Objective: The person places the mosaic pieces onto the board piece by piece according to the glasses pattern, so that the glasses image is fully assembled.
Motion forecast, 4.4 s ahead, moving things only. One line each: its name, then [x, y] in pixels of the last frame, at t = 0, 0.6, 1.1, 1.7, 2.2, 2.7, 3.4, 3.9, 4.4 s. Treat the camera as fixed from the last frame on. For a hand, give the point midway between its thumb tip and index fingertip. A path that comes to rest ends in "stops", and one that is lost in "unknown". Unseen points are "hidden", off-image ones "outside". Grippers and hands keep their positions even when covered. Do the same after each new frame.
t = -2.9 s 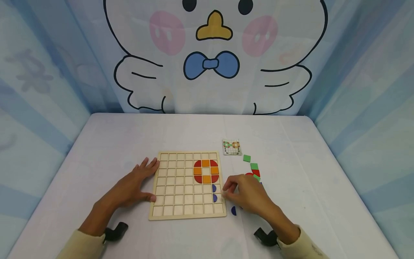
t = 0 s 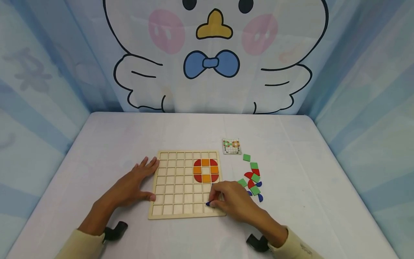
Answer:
green square piece: [246, 158] [246, 158] [246, 158] [246, 158] [246, 158] [247, 158] [247, 158] [245, 161] [240, 164]
right hand: [210, 203] [209, 204] [210, 206] [212, 199] [222, 184] [239, 169] [248, 160] [246, 159] [242, 162]

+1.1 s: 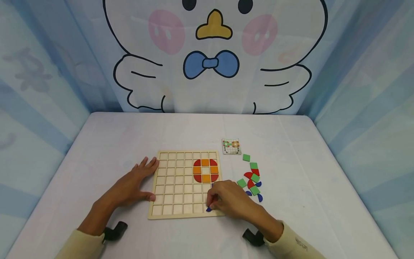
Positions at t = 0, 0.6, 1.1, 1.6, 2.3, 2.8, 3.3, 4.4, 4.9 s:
green square piece: [246, 158] [246, 158] [246, 158] [246, 158] [247, 158] [245, 161] [240, 164] [224, 165] [217, 166]
right hand: [210, 206] [212, 199] [222, 184] [238, 169] [248, 160] [246, 159] [242, 162] [226, 164] [218, 165]

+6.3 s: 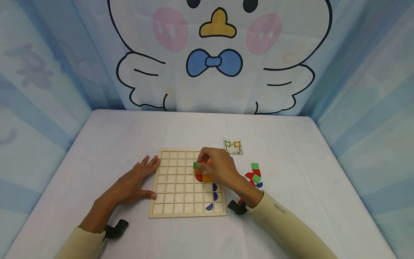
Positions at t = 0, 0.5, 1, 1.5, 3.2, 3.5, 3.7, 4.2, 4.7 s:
green square piece: [255, 166] [255, 166] [255, 166] [255, 166] [252, 166] [248, 165] [244, 167] [225, 165] [202, 167]
right hand: [199, 164] [192, 164] [192, 166] [194, 167] [252, 165] [249, 165] [245, 165] [228, 164] [206, 165]

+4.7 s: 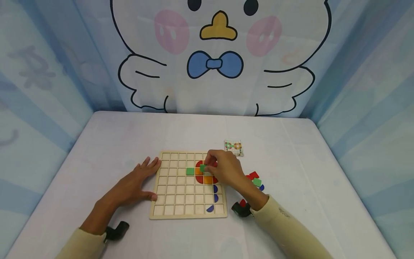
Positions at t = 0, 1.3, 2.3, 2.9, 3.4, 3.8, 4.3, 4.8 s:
green square piece: [203, 168] [180, 171] stops
red quarter-circle piece: [249, 177] [249, 177] hidden [248, 178] [243, 178] [238, 175] [215, 168] [196, 165]
right hand: [206, 167] [186, 171] [229, 172] [248, 174] [245, 178] [237, 174] [214, 166] [196, 163]

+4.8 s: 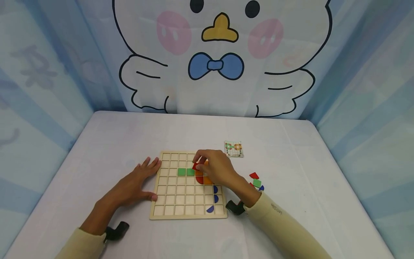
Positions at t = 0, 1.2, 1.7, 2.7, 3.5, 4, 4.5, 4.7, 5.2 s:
red quarter-circle piece: [196, 166] [182, 164] stops
green square piece: [257, 183] [257, 183] [257, 183] hidden [252, 184] [231, 174] [207, 169] [198, 167] [181, 164]
right hand: [196, 164] [182, 162] [196, 162] [252, 177] [254, 182] [234, 173] [210, 167] [201, 166] [184, 163]

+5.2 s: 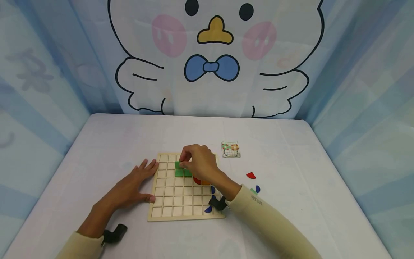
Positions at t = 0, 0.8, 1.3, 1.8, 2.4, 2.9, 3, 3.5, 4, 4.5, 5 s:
red quarter-circle piece: [251, 176] [251, 176] [251, 176] [251, 176] [251, 176] [251, 176] [250, 175] [252, 175] [241, 173] [215, 170] [187, 169]
right hand: [182, 164] [175, 163] [175, 162] [192, 165] [229, 167] [247, 171] [247, 172] [252, 175] [240, 173] [213, 169] [188, 168]

